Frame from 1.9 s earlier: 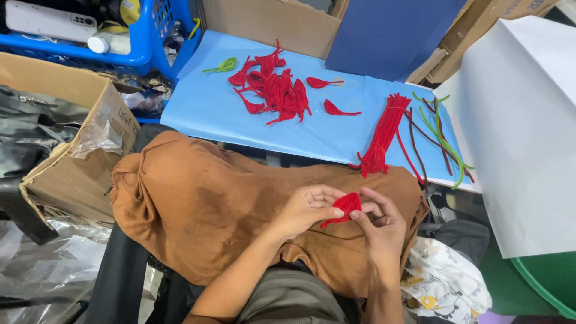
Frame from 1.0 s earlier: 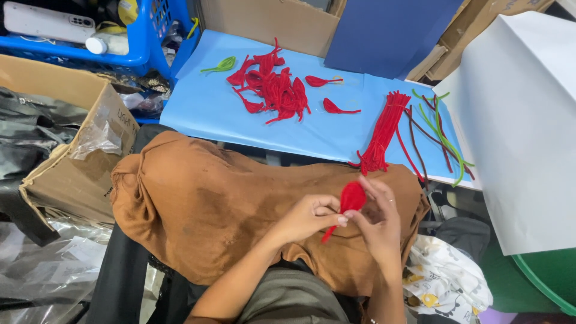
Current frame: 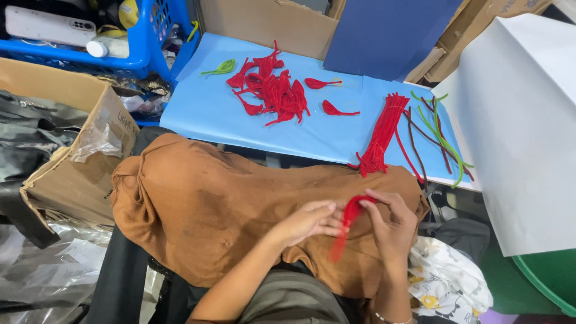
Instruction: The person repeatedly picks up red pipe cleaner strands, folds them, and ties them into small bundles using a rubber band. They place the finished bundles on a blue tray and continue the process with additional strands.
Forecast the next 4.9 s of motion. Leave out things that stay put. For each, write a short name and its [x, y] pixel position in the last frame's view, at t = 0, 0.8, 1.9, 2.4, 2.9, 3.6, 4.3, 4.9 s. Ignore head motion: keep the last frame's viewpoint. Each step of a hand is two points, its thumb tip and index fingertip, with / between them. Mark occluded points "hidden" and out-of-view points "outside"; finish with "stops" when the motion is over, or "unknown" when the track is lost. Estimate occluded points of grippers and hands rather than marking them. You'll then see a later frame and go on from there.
red pipe cleaner petal: [353, 211] [336, 201] [323, 190] [316, 202] [291, 160] [313, 105] stops
banded bundle of red pipe cleaners: [383, 134] [383, 134] [383, 134] [383, 134] [383, 134] [383, 134] [385, 115] [366, 102]
left hand: [338, 206]/[348, 206] [344, 205]/[351, 200] [321, 197]/[321, 212] [328, 205]/[332, 220] [298, 168]/[300, 179] [308, 155]/[302, 135] [304, 185]/[311, 179] [345, 158]/[325, 124]
right hand: [360, 201]/[367, 191] [347, 195]/[351, 189] [345, 185]/[347, 182] [327, 202]/[318, 192] [341, 197]/[353, 170] [391, 134]/[405, 126] [380, 137]/[387, 122] [362, 142]/[383, 122]

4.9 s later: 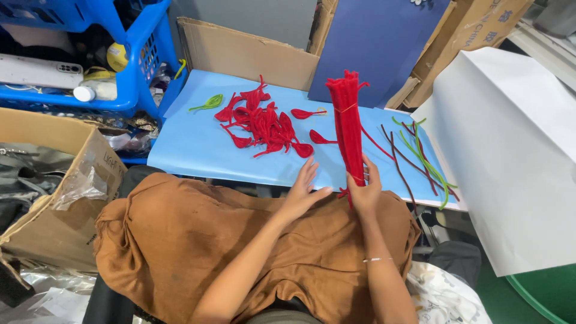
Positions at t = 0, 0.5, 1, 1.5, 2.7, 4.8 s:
banded bundle of red pipe cleaners: [349, 135] [301, 166] [304, 179] [313, 196] [318, 201] [293, 202]
left hand: [333, 191]/[312, 157] [311, 174]/[312, 167] [306, 188]/[313, 168] [326, 202]/[323, 195] [333, 212]/[326, 191] [306, 189]/[301, 186]
right hand: [349, 172]/[366, 152] [333, 197]/[329, 187] [316, 207]/[322, 193] [340, 213]/[335, 214] [343, 222]/[339, 229] unknown

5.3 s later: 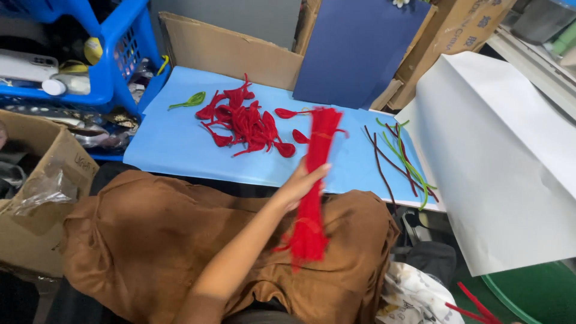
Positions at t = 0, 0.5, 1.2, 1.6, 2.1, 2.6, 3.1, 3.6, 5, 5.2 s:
banded bundle of red pipe cleaners: [314, 182] [356, 165] [345, 163] stops
single red pipe cleaner: hidden hidden [300, 239] [384, 237] [256, 224] [249, 238] [245, 239] [267, 270] [315, 219] [311, 216]
pair of red pipe cleaners: hidden [439, 312] [264, 277] [249, 294] stops
left hand: [330, 167]/[321, 159] [383, 152]/[361, 135] [256, 246]/[261, 248] [251, 284]/[243, 283] [250, 205]/[265, 195] [209, 180]/[227, 166] [220, 178]/[228, 167] [280, 206]/[284, 195] [286, 240]/[281, 239] [279, 235]/[278, 233]

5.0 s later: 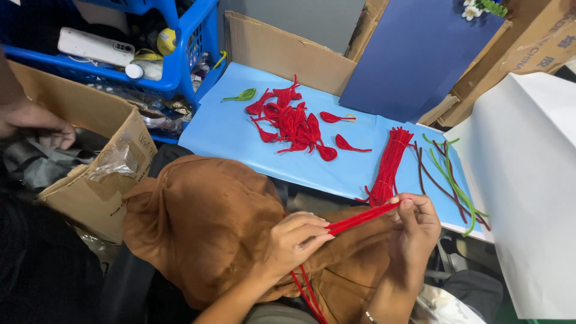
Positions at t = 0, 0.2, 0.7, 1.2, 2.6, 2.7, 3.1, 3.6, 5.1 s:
single red pipe cleaner: [362, 218] [359, 215] [362, 223] [369, 232] [323, 238] [318, 230] [314, 227] [322, 219] [311, 221]
left hand: [332, 235]/[328, 233] [326, 229]/[325, 226] [328, 234]/[322, 229] [334, 241]/[329, 237] [323, 234]/[331, 233] [319, 224]/[325, 219] [316, 223]/[322, 197] [315, 218]/[326, 211] [308, 225]/[309, 203]
right hand: [406, 200]/[402, 198] [405, 200]/[400, 199] [412, 211]/[409, 210] [418, 224]/[417, 226] [347, 217]/[346, 205] [350, 220]/[344, 206] [316, 237]/[311, 233] [318, 230]/[312, 234] [313, 235]/[306, 238]

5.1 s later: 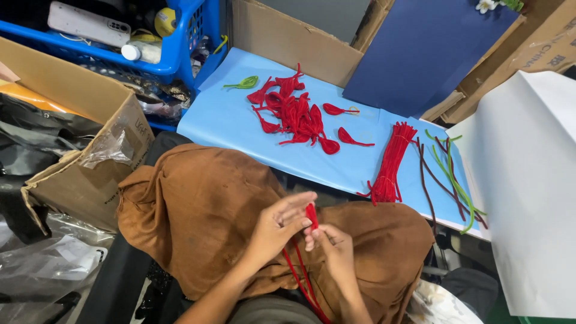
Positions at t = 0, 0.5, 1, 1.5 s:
single red pipe cleaner: [312, 217] [308, 228] [308, 222] [317, 215]
left hand: [309, 221]/[312, 198] [311, 226]/[320, 210] [313, 217]/[321, 204] [322, 217]/[320, 202]
right hand: [313, 231]/[306, 233] [303, 241]/[297, 243] [302, 238]/[299, 249] [310, 232]/[307, 243]

